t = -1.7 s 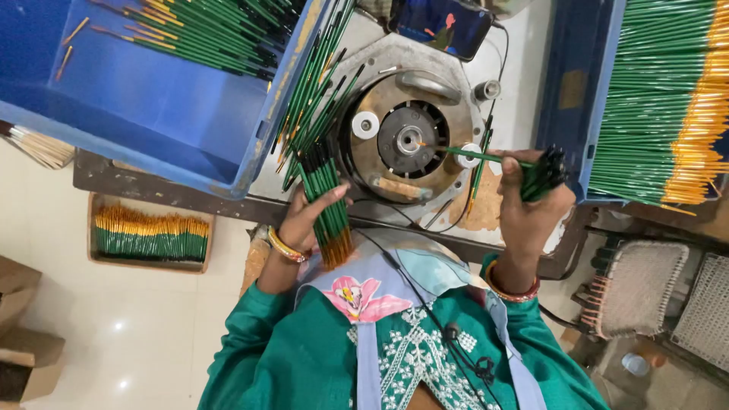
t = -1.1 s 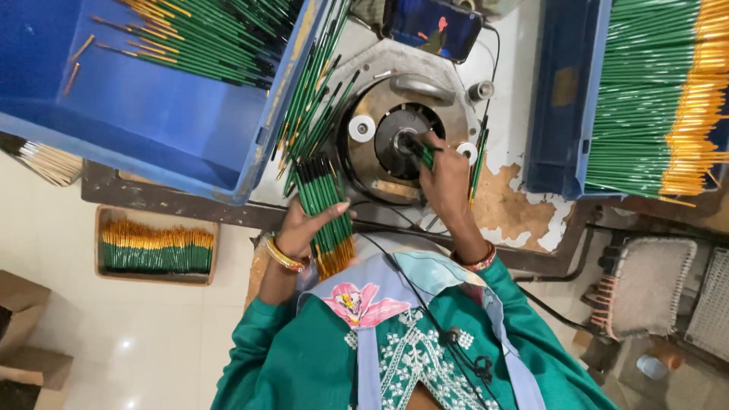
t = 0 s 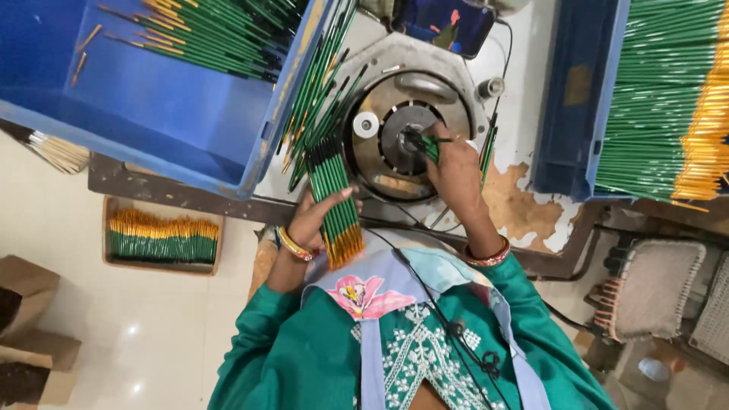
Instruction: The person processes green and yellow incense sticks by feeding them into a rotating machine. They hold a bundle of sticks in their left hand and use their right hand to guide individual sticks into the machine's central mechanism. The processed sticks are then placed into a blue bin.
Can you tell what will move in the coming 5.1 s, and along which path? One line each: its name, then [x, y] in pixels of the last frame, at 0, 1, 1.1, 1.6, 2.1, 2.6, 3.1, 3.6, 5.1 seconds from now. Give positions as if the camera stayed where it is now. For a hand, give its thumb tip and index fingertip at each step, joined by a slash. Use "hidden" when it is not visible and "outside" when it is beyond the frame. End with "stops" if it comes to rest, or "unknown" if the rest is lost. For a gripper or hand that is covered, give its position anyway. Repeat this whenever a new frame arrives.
bundle of green and yellow sticks: [334, 203] [336, 206] [333, 204] [342, 211] [344, 204] [345, 199] [346, 199] [345, 210] [275, 168]
bundle of green and yellow sticks: [428, 147] [433, 152] [433, 148] [457, 169] [433, 145] [469, 164] [445, 142] [446, 168] [429, 157]
left hand: [346, 193]/[346, 183] [351, 200]/[351, 186] [344, 196]/[344, 182] [362, 216]/[360, 201] [356, 198]/[359, 183] [369, 205]/[369, 186] [362, 194]/[362, 178] [364, 205]/[360, 192] [299, 150]/[296, 140]
right hand: [429, 151]/[437, 122] [437, 157]/[437, 133] [432, 157]/[432, 136] [437, 154]/[440, 144] [433, 158]/[439, 127] [424, 152]/[428, 143] [438, 148]/[445, 131] [430, 167]/[434, 151] [424, 152]/[423, 134]

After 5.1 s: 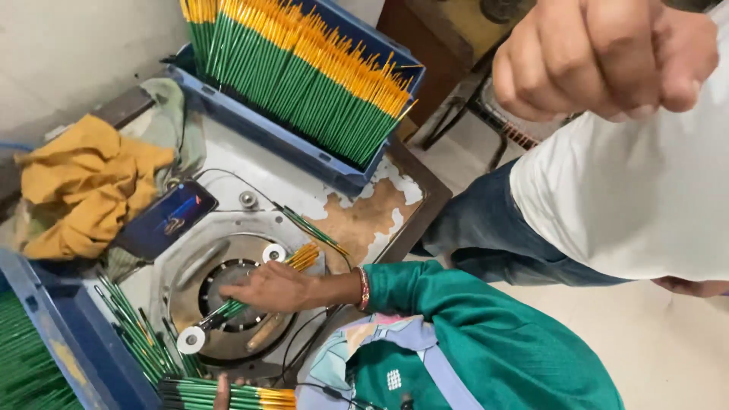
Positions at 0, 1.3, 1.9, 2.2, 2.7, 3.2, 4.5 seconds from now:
bundle of green and yellow sticks: [228, 396] outside outside outside outside [249, 395] [241, 381]
bundle of green and yellow sticks: [257, 290] [303, 287] [325, 114] hidden hidden hidden hidden
left hand: [226, 364]/[219, 360] [217, 396]/[206, 390] [204, 403]/[200, 399] [204, 403]/[207, 399] [210, 409]/[211, 409] [254, 376]/[240, 367] [266, 375]/[250, 365]
right hand: [251, 292]/[233, 289] [298, 315]/[294, 307] [324, 103]/[309, 92] [318, 91]/[307, 71] [285, 138]/[276, 101] [262, 222]/[254, 206] [199, 310]/[191, 301]

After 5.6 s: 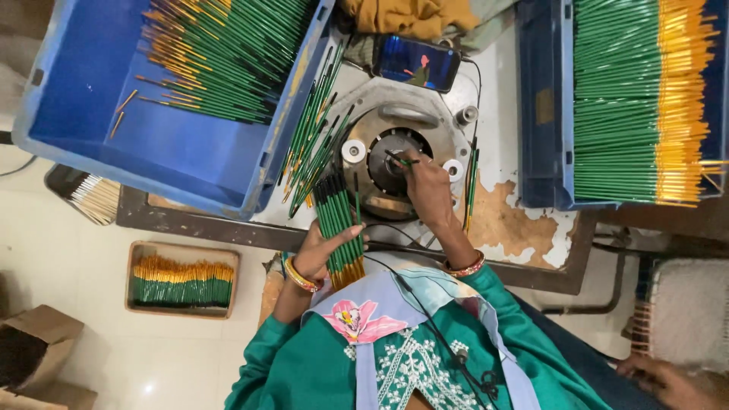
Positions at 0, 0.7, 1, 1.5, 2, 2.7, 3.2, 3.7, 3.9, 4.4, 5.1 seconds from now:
bundle of green and yellow sticks: [337, 229] [341, 218] [346, 224] [338, 224] [347, 229] [343, 224] [343, 223] [346, 227] [346, 219] [342, 222] [347, 213]
small bunch of green and yellow sticks: [404, 163] [491, 153] [414, 158] [409, 160] [429, 190] [475, 181] [408, 163] [411, 196] [467, 168] [412, 161] [450, 158]
left hand: [353, 228]/[351, 213] [358, 218]/[353, 197] [359, 219]/[357, 203] [355, 223]/[354, 212] [368, 235]/[364, 221] [358, 225]/[352, 204] [355, 221]/[353, 210] [366, 231]/[362, 209] [356, 222]/[351, 199] [355, 216]/[353, 202] [369, 222]/[365, 207]
right hand: [404, 164]/[404, 152] [474, 154]/[466, 154] [415, 167]/[417, 153] [409, 165]/[408, 150] [424, 183]/[417, 170] [457, 167]/[457, 164] [409, 172]/[406, 157] [400, 212]/[399, 196] [453, 162]/[461, 158] [413, 169]/[411, 145] [439, 147]/[437, 135]

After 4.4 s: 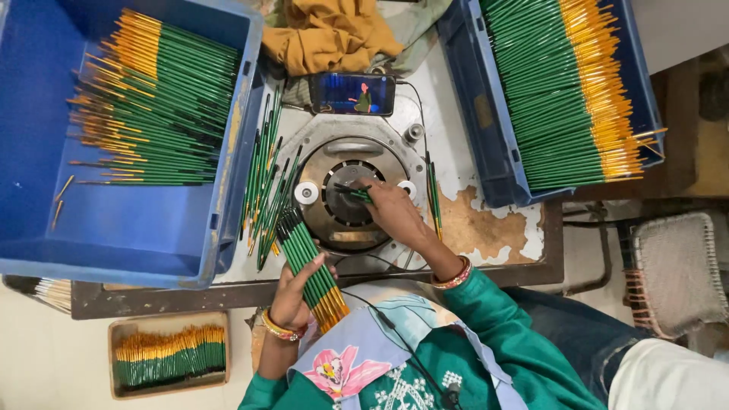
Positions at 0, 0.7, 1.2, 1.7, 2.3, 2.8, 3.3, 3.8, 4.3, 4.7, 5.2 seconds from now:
bundle of green and yellow sticks: [309, 269] [310, 261] [303, 258] [308, 263] [309, 259] [308, 265] [304, 259] [307, 258] [310, 264] [304, 265] [300, 256]
small bunch of green and yellow sticks: [364, 196] [392, 193] [420, 186] [353, 182] [401, 217] [395, 201] [359, 192] [350, 226] [366, 194] [357, 192] [396, 195]
right hand: [368, 203]/[360, 182] [380, 184]/[374, 175] [406, 205]/[398, 192] [364, 188]/[358, 167] [380, 214]/[374, 221] [385, 209]/[378, 200] [363, 201]/[360, 180] [372, 216]/[355, 193] [373, 199]/[373, 183] [362, 203]/[354, 182] [385, 211]/[385, 199]

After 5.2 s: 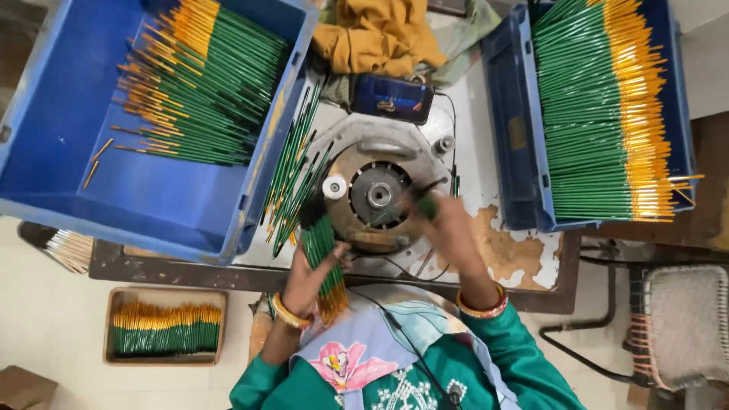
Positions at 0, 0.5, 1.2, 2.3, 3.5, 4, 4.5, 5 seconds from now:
bundle of green and yellow sticks: [321, 253] [322, 257] [332, 264] [316, 257] [327, 259] [326, 262] [327, 263] [331, 269]
small bunch of green and yellow sticks: [425, 205] [391, 196] [389, 202] [389, 199] [389, 205] [409, 231] [398, 199] [393, 207]
left hand: [340, 262]/[335, 246] [335, 251]/[334, 241] [349, 264]/[349, 249] [330, 250]/[329, 238] [343, 254]/[341, 238] [346, 263]/[340, 248] [340, 256]/[338, 241] [344, 265]/[341, 251]
right hand: [412, 220]/[413, 208] [394, 206]/[394, 185] [392, 211]/[388, 189] [392, 204]/[392, 181] [393, 210]/[394, 189] [401, 219]/[396, 201] [410, 211]/[405, 186] [395, 212]/[391, 188]

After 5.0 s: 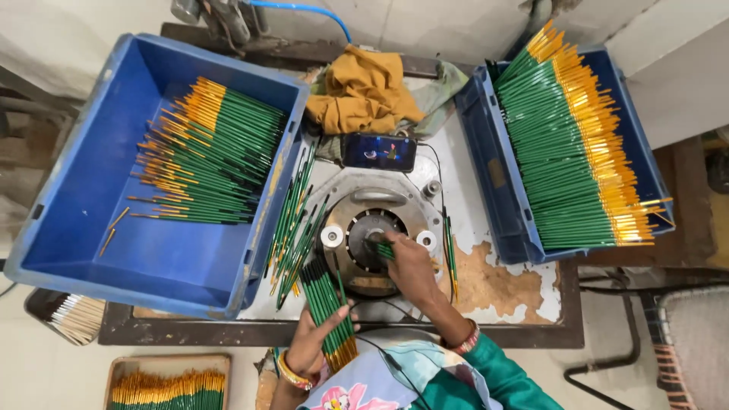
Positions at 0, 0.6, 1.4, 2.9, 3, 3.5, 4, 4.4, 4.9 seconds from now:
bundle of green and yellow sticks: [329, 313] [329, 313] [333, 304] [330, 311] [327, 314] [328, 313] [334, 314] [333, 312] [312, 313]
small bunch of green and yellow sticks: [385, 249] [392, 245] [383, 280] [390, 249] [388, 253] [397, 258] [396, 273] [385, 280] [444, 281]
left hand: [342, 309]/[339, 295] [339, 303]/[337, 289] [348, 306]/[346, 289] [341, 310]/[337, 290] [339, 308]/[336, 289] [342, 313]/[341, 296] [352, 319]/[348, 301] [354, 317]/[349, 297] [325, 296]/[332, 294]
right hand: [388, 254]/[383, 232] [393, 255]/[393, 229] [366, 296]/[366, 281] [393, 259]/[389, 231] [387, 263]/[385, 234] [386, 263]/[392, 256] [372, 274]/[376, 275] [371, 265]/[368, 261] [437, 296]/[429, 276]

